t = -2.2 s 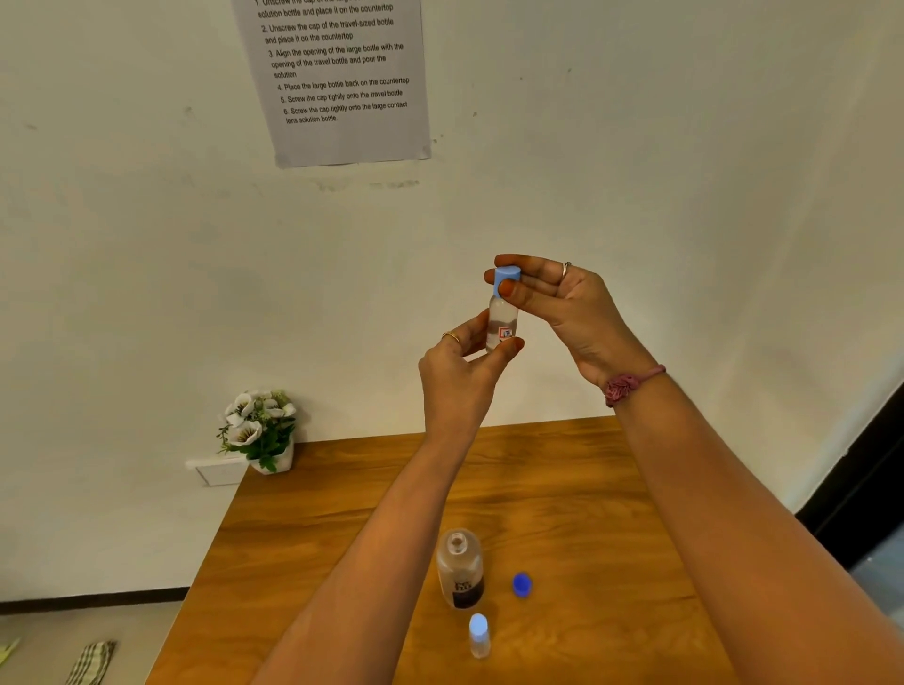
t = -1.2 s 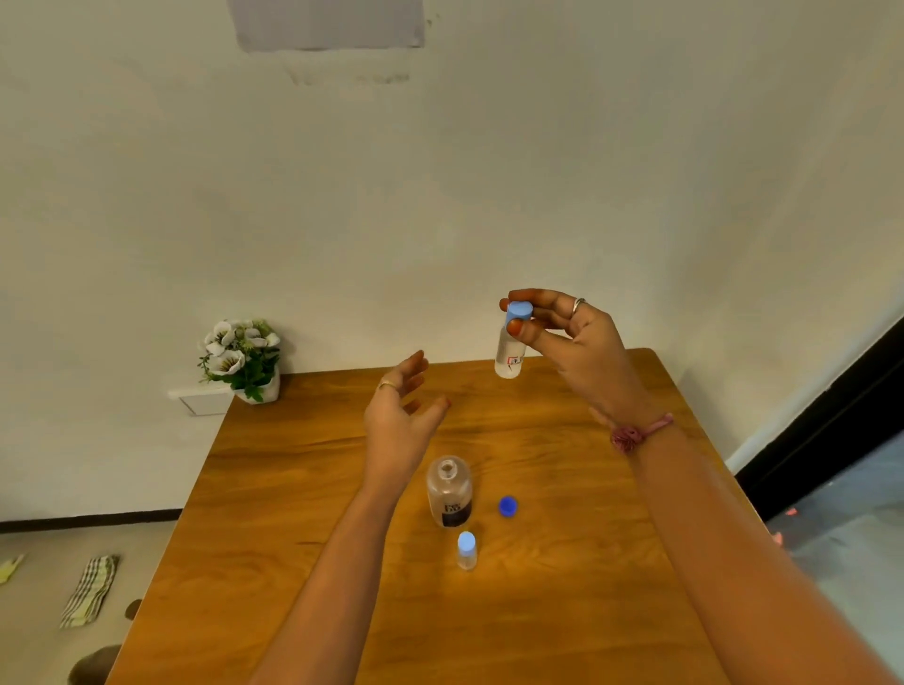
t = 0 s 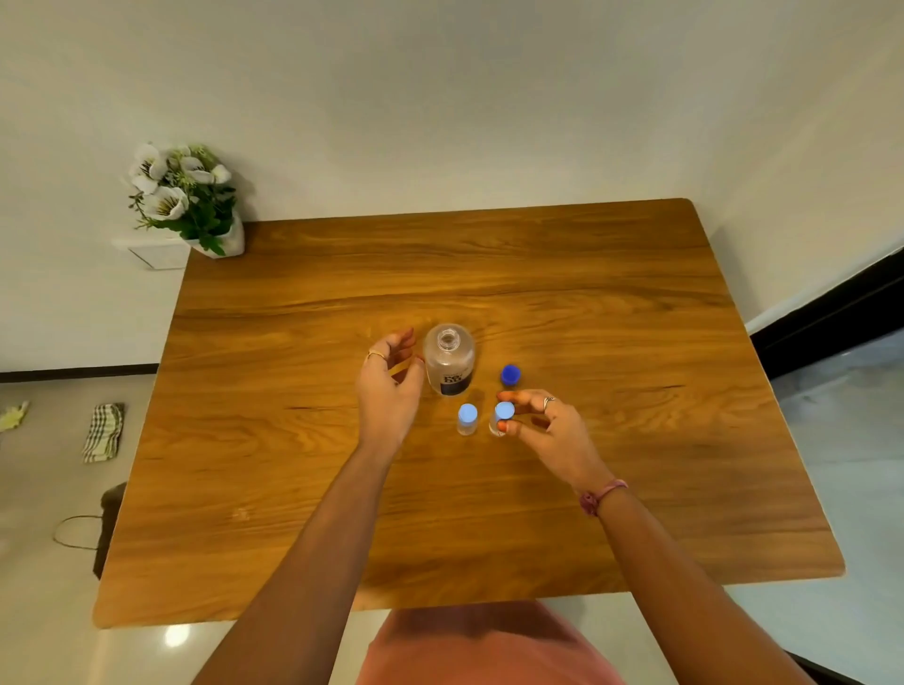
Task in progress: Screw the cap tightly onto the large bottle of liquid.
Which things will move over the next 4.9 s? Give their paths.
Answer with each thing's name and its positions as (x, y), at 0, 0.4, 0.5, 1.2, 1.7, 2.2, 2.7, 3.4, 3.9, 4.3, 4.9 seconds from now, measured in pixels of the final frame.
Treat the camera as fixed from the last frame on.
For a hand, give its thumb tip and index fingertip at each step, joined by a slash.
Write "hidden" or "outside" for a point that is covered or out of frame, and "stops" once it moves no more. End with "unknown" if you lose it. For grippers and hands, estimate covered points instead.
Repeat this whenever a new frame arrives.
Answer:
large clear solution bottle with blue label: (449, 360) (449, 360) (449, 360) (448, 359) (458, 323) (492, 215) (562, 5) outside outside outside outside
dark blue screw cap: (510, 374) (510, 374) (510, 374) (510, 376) (528, 328) (584, 149) outside outside outside outside outside
left hand: (417, 358)/(406, 328) (430, 379)/(401, 326) (441, 387)/(405, 328) (476, 381)/(442, 338) (487, 345)/(456, 298) (532, 231)/(480, 159) (632, 4)/outside outside outside outside outside
right hand: (499, 426)/(495, 396) (501, 435)/(496, 392) (513, 434)/(508, 385) (507, 389)/(514, 362) (521, 340)/(531, 314) (574, 176)/(586, 122) outside outside outside outside outside

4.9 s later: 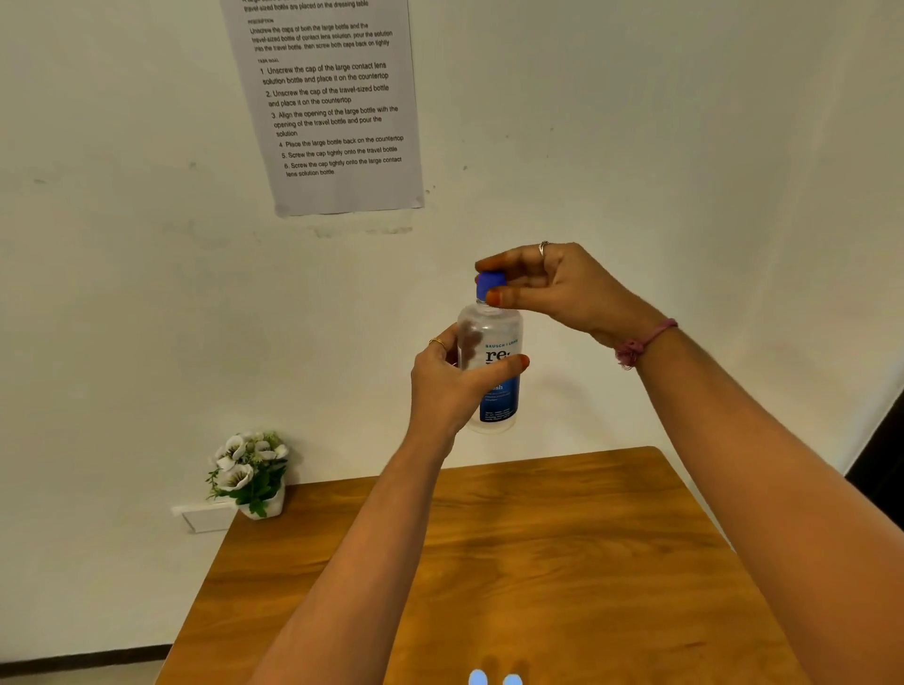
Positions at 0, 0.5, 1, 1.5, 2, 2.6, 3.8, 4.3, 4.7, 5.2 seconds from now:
large clear solution bottle with blue label: (492, 362) (496, 362) (499, 371) (506, 379) (506, 378) (498, 378) (490, 384) (492, 387) (495, 388) (497, 396)
dark blue screw cap: (490, 285) (496, 287) (502, 296) (510, 303) (510, 301) (502, 302) (493, 311) (494, 313) (496, 313) (499, 323)
left hand: (519, 355)/(483, 323) (522, 356)/(485, 324) (527, 367)/(489, 334) (533, 374)/(495, 340) (532, 371)/(494, 338) (527, 374)/(489, 338) (517, 379)/(482, 346) (521, 384)/(484, 351) (524, 383)/(487, 349) (522, 391)/(489, 357)
right hand: (491, 297)/(480, 265) (500, 284)/(479, 259) (503, 303)/(481, 264) (499, 315)/(500, 266) (484, 311)/(504, 272) (487, 313)/(488, 277) (475, 318)/(494, 292) (474, 320)/(497, 300) (489, 329)/(483, 291) (484, 346)/(488, 295)

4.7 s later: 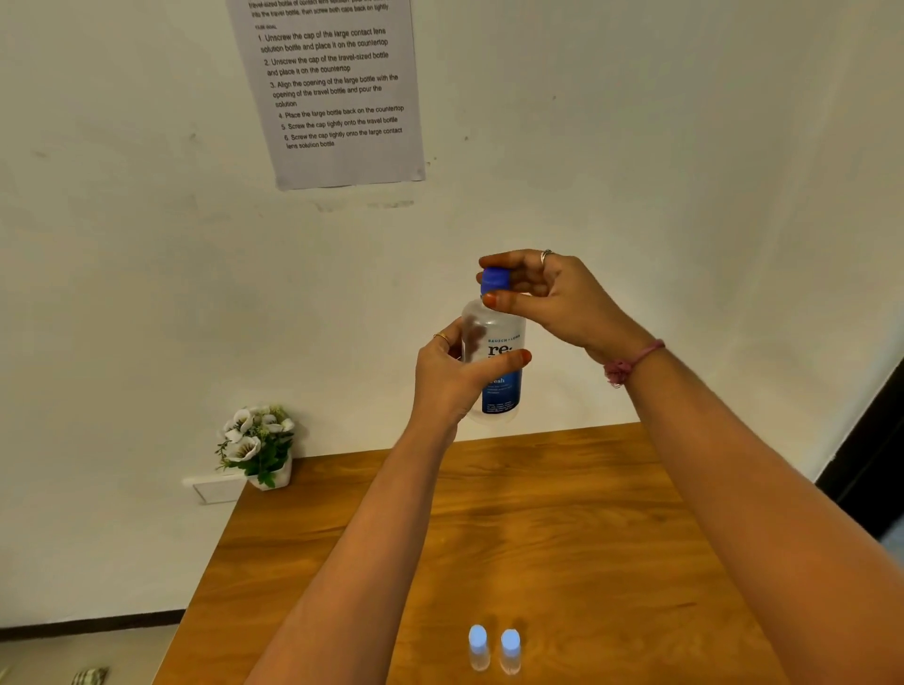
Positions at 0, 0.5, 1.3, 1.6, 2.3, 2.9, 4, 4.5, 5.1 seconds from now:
large clear solution bottle with blue label: (494, 356) (497, 365) (501, 377) (504, 378) (497, 384) (496, 394) (488, 550) (485, 575) (488, 578)
dark blue screw cap: (496, 281) (499, 292) (503, 306) (508, 303) (502, 312) (498, 324) (487, 513) (484, 544) (490, 553)
left hand: (522, 350)/(487, 318) (521, 359)/(489, 326) (528, 373)/(493, 339) (527, 372)/(495, 338) (522, 379)/(492, 345) (516, 392)/(492, 359) (487, 556)/(480, 523) (482, 590)/(469, 549) (486, 599)/(471, 553)
right hand: (489, 297)/(483, 260) (484, 314)/(488, 264) (507, 311)/(489, 279) (489, 312)/(508, 286) (480, 322)/(502, 302) (486, 343)/(486, 317) (494, 557)/(495, 504) (489, 591)/(496, 536) (494, 598)/(501, 542)

